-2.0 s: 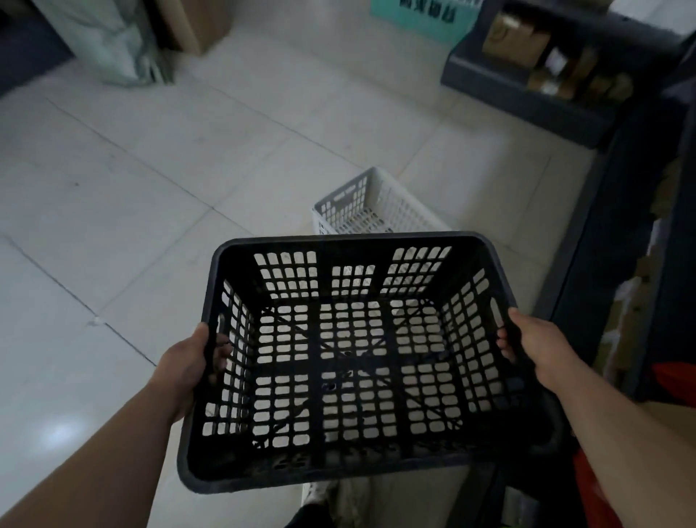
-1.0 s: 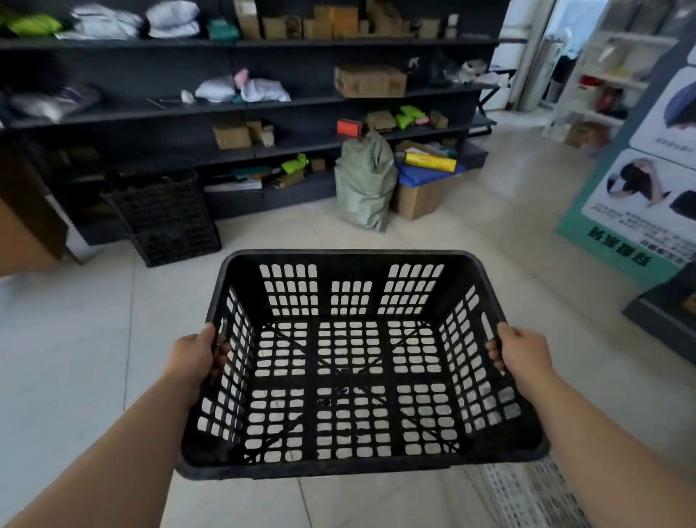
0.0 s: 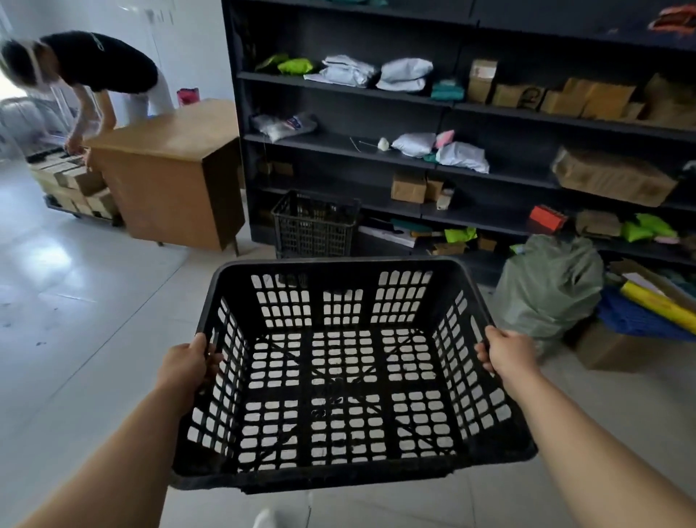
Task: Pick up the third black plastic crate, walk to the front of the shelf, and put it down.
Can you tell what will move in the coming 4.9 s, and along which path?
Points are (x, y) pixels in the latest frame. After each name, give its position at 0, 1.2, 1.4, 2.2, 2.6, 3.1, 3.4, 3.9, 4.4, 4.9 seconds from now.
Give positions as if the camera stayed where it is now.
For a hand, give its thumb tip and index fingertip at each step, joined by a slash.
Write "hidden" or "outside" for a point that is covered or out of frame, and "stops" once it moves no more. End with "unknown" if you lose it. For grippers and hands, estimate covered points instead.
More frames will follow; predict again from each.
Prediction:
black plastic crate: (346, 372) (314, 187) (314, 177) (305, 148) (315, 153) (318, 159) (318, 161) (317, 163) (311, 151) (314, 158)
left hand: (204, 337)/(218, 350) (242, 173)/(250, 180) (248, 165)/(255, 172) (262, 136)/(266, 144) (274, 146)/(277, 151) (280, 154)/(280, 160) (279, 159)/(281, 163) (280, 158)/(278, 166) (291, 164)/(290, 166) (287, 173)/(288, 178)
right hand: (490, 329)/(483, 331) (388, 175)/(385, 180) (383, 165)/(381, 170) (364, 154)/(365, 158) (366, 157)/(367, 162) (366, 166)/(363, 169) (364, 168)/(363, 172) (362, 170)/(367, 174) (326, 157)/(339, 175) (333, 176)/(339, 184)

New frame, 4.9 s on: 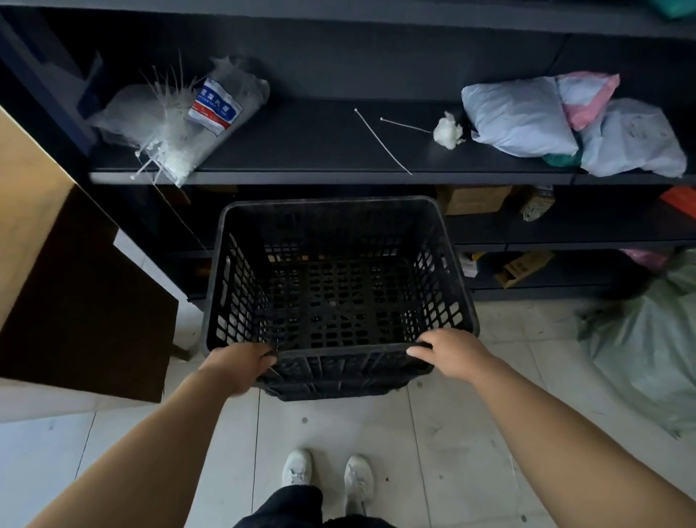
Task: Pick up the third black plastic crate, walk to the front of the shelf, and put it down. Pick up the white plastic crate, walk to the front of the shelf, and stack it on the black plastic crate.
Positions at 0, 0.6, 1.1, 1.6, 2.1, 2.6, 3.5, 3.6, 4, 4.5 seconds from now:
black plastic crate: (335, 292) (342, 301) (340, 291) (338, 295) (324, 311) (324, 311) hidden hidden hidden hidden
left hand: (268, 355)/(271, 352) (274, 354)/(269, 335) (283, 340)/(237, 309) (281, 344)/(246, 313) (356, 296)/(353, 273) (655, 494)/(613, 463) unknown
right hand: (407, 346)/(422, 350) (415, 346)/(421, 326) (411, 333)/(443, 302) (420, 333)/(449, 301) (518, 372)/(539, 347) outside unknown

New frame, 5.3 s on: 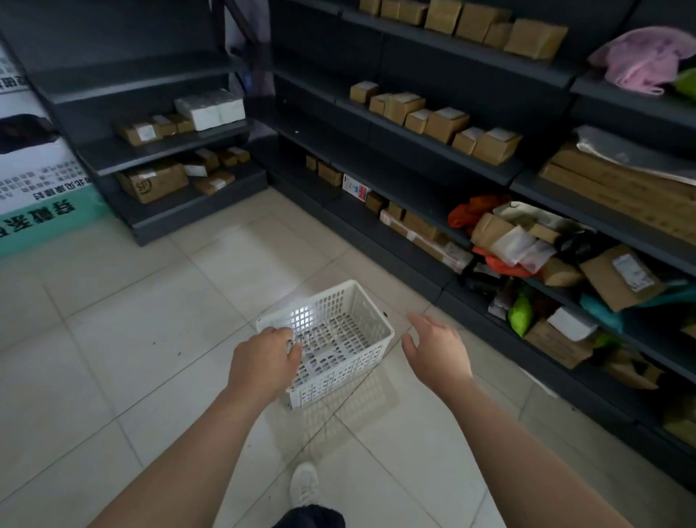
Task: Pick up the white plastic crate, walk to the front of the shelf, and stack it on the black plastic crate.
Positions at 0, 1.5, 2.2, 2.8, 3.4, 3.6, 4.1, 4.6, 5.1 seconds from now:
white plastic crate: (329, 343) (327, 346) (325, 370) (327, 365) (295, 327) (277, 325) (219, 407) outside hidden
left hand: (299, 337)/(290, 332) (296, 316)/(289, 323) (268, 349)/(273, 356) (257, 346)/(267, 352) (213, 334)/(230, 342) (197, 349)/(218, 359) outside unknown
right hand: (409, 334)/(408, 321) (363, 285)/(363, 286) (370, 299)/(369, 311) (367, 284)/(366, 295) (340, 224)/(341, 236) (323, 209)/(327, 222) (241, 232)/(253, 249) outside/(12, 515) unknown

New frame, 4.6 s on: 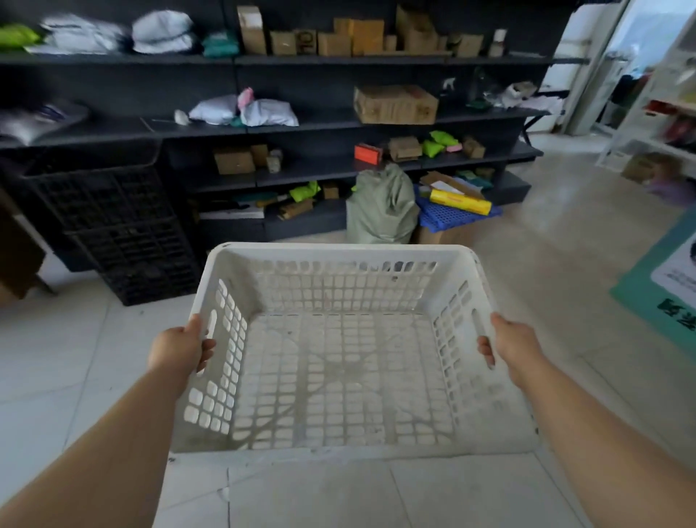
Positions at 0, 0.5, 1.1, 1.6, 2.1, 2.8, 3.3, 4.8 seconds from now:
white plastic crate: (348, 354) (211, 278) (111, 205) (48, 149) (58, 113) (60, 100) (67, 107) (58, 102)
left hand: (196, 315)/(210, 336) (41, 284)/(66, 306) outside outside outside outside outside (16, 86)/(5, 88)
right hand: (494, 316)/(489, 327) (325, 215)/(322, 224) (204, 146)/(206, 159) (150, 111)/(151, 121) (145, 82)/(146, 91) (136, 74)/(142, 82) (137, 82)/(138, 89) (96, 89)/(113, 92)

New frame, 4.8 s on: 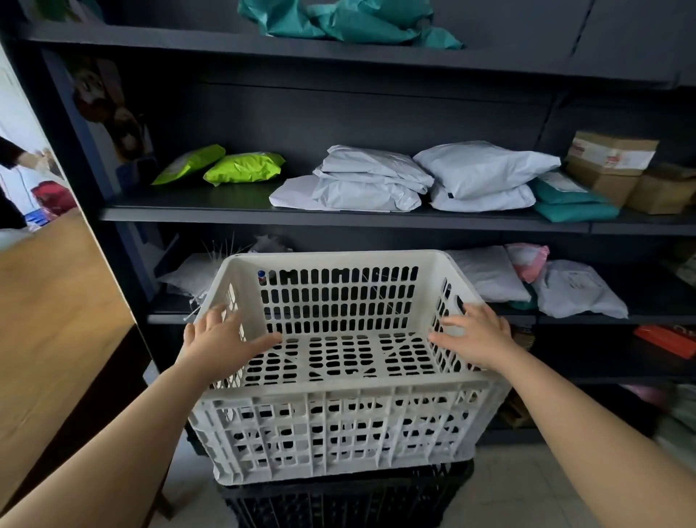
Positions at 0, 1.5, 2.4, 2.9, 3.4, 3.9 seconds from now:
white plastic crate: (344, 357) (358, 392) (343, 374) (344, 372) (339, 375) (345, 376)
left hand: (281, 332)/(246, 307) (273, 414)/(257, 419) (220, 361)/(203, 348) (251, 363)/(209, 319) (281, 391)/(252, 353) (289, 404)/(254, 394)
right hand: (427, 333)/(437, 320) (444, 414)/(473, 418) (465, 362)/(479, 339) (453, 366)/(476, 319) (435, 376)/(455, 343) (429, 394)/(452, 384)

